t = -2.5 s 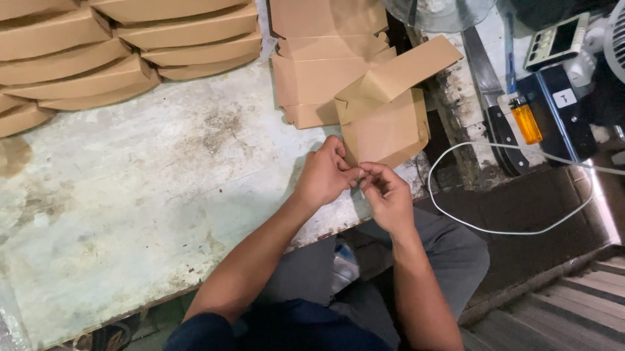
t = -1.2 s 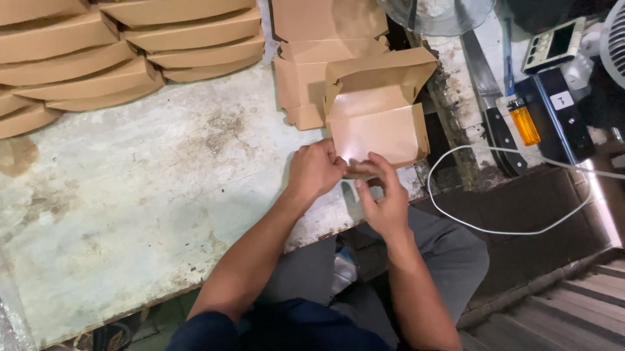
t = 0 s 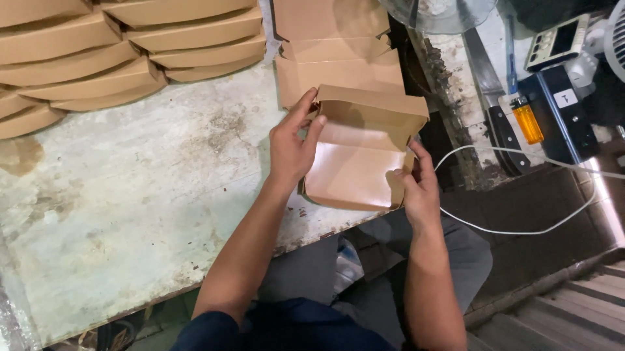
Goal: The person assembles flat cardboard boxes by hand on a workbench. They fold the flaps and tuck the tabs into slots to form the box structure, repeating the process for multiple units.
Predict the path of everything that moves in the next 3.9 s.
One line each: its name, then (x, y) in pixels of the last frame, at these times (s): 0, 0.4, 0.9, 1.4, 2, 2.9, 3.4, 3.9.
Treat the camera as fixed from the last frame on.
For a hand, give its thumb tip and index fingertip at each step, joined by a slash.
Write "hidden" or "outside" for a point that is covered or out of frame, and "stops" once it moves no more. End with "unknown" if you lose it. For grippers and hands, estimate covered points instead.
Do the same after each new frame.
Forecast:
brown cardboard box: (363, 148) (362, 158) (376, 177) (403, 174) (400, 173) (404, 169) (365, 152) (380, 133)
left hand: (324, 119)/(310, 88) (322, 120)/(320, 94) (345, 140)/(347, 121) (361, 158)/(366, 146) (364, 163)/(366, 154) (367, 173)/(379, 150) (311, 114)/(312, 95) (335, 127)/(330, 107)
right hand: (400, 172)/(414, 142) (400, 182)/(404, 148) (395, 184)/(410, 162) (367, 175)/(370, 175) (367, 174)/(371, 172) (356, 189)/(364, 164) (443, 174)/(453, 166) (405, 170)/(442, 141)

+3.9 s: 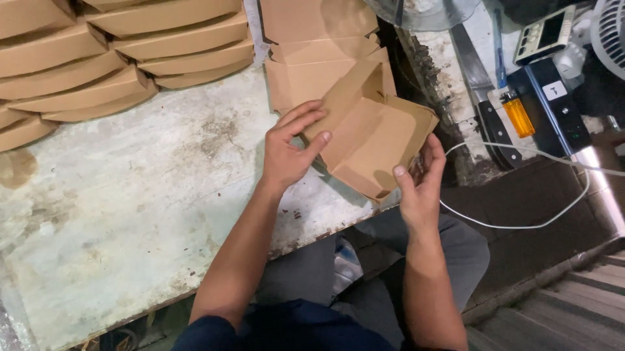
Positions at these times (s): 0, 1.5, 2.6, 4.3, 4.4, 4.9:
left hand: (326, 128)/(320, 108) (362, 179)/(379, 158) (372, 192)/(380, 134) unknown
right hand: (398, 168)/(434, 137) (373, 177)/(407, 137) (372, 185)/(392, 143) (351, 182)/(348, 166) (350, 183)/(346, 167) (343, 186)/(340, 172)

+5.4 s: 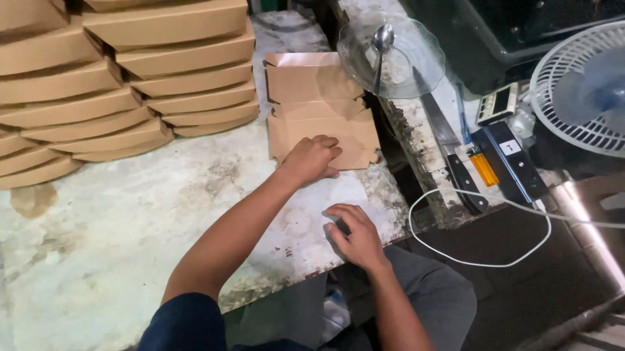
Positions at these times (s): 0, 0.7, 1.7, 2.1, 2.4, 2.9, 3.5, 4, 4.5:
brown cardboard box: (318, 111) (329, 133) (330, 149) (333, 155) (332, 154) (326, 154) (316, 163) (324, 164) (312, 161)
left hand: (338, 176)/(340, 154) (336, 181)/(341, 179) (297, 183)/(298, 179) (301, 194)/(300, 184) (353, 214)/(344, 193) (343, 195)/(344, 188) (349, 214)/(345, 213) (360, 220)/(362, 220) (348, 213)/(344, 213)
right hand: (329, 224)/(325, 212) (386, 196)/(376, 184) (366, 196)/(357, 187) (363, 199)/(352, 194) (362, 200)/(360, 199) (348, 227)/(346, 211) (355, 217)/(362, 222) (369, 223)/(375, 224) (365, 203)/(370, 201)

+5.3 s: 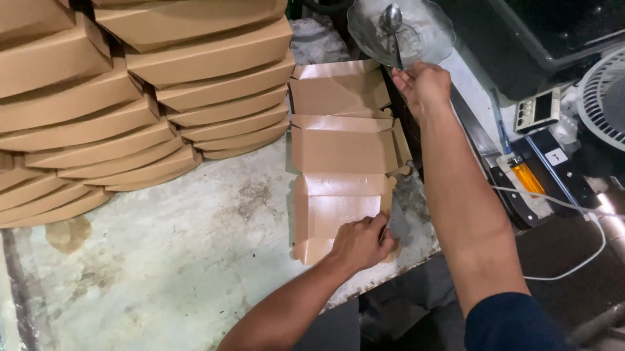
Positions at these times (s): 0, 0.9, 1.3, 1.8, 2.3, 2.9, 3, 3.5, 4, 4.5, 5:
brown cardboard box: (344, 183) (365, 170) (357, 153) (374, 158) (368, 156) (368, 161) (368, 162) (367, 157) (364, 159) (363, 167) (360, 171)
left hand: (387, 234)/(384, 223) (399, 231)/(394, 232) (390, 224)/(393, 222) (393, 226)/(392, 219) (394, 229)/(392, 230) (390, 230)/(390, 231) (388, 229)/(388, 228) (399, 235)/(402, 215) (391, 227)/(392, 229) (386, 222)/(377, 213) (368, 227)/(366, 224)
right hand: (415, 64)/(412, 63) (429, 219)/(428, 203) (397, 243)/(398, 221) (405, 225)/(409, 227) (402, 224)/(407, 227) (400, 226)/(403, 221) (401, 225)/(399, 219) (402, 224)/(407, 210) (390, 239)/(399, 216) (411, 224)/(411, 223) (419, 231)/(437, 212)

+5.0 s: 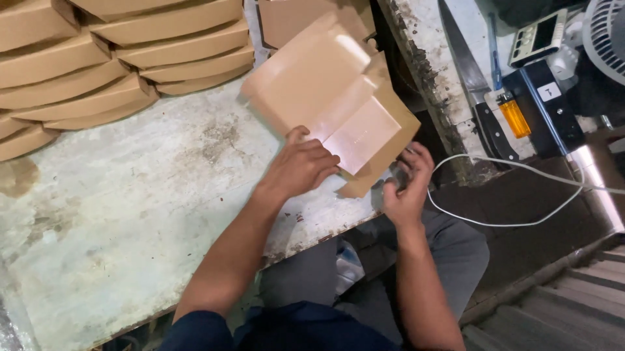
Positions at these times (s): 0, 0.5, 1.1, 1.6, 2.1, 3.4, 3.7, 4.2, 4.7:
brown cardboard box: (332, 107) (313, 139) (304, 151) (303, 151) (297, 150) (296, 148) (293, 148) (291, 146) (305, 132)
left hand: (339, 169)/(338, 167) (362, 173)/(369, 170) (359, 171)/(367, 167) (360, 175)/(368, 170) (360, 173)/(369, 165) (361, 173)/(371, 164) (359, 176)/(371, 170) (344, 175)/(352, 168) (346, 158)/(345, 156)
right hand: (394, 175)/(413, 153) (377, 188)/(390, 166) (389, 173)/(386, 175) (380, 174)/(394, 168) (377, 173)/(388, 174) (378, 169)/(387, 170) (377, 174)/(384, 170) (383, 170)/(396, 159) (366, 183)/(373, 166)

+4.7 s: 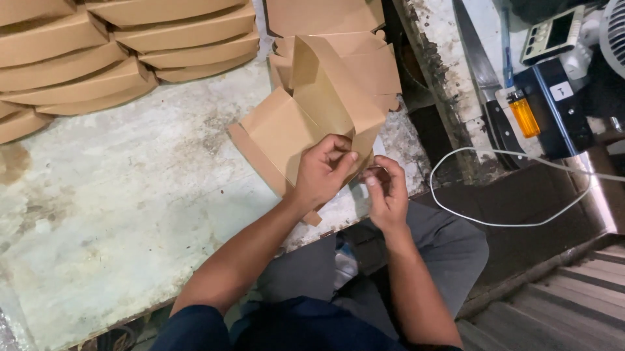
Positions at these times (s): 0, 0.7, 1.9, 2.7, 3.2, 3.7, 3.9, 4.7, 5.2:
brown cardboard box: (311, 125) (323, 131) (320, 139) (318, 135) (321, 135) (328, 154) (356, 171) (396, 191) (399, 175)
left hand: (352, 153)/(352, 151) (365, 170)/(362, 169) (364, 158)/(355, 167) (364, 160)/(366, 156) (354, 160)/(354, 158) (285, 125)/(277, 100) (309, 161)/(314, 117) (357, 221)/(363, 194) (351, 182)/(342, 175)
right hand: (371, 179)/(378, 162) (377, 171)/(379, 175) (384, 166)/(386, 160) (379, 167)/(384, 157) (380, 174)/(383, 167) (395, 179)/(397, 181) (352, 193)/(357, 182) (374, 214)/(375, 190) (366, 183)/(362, 188)

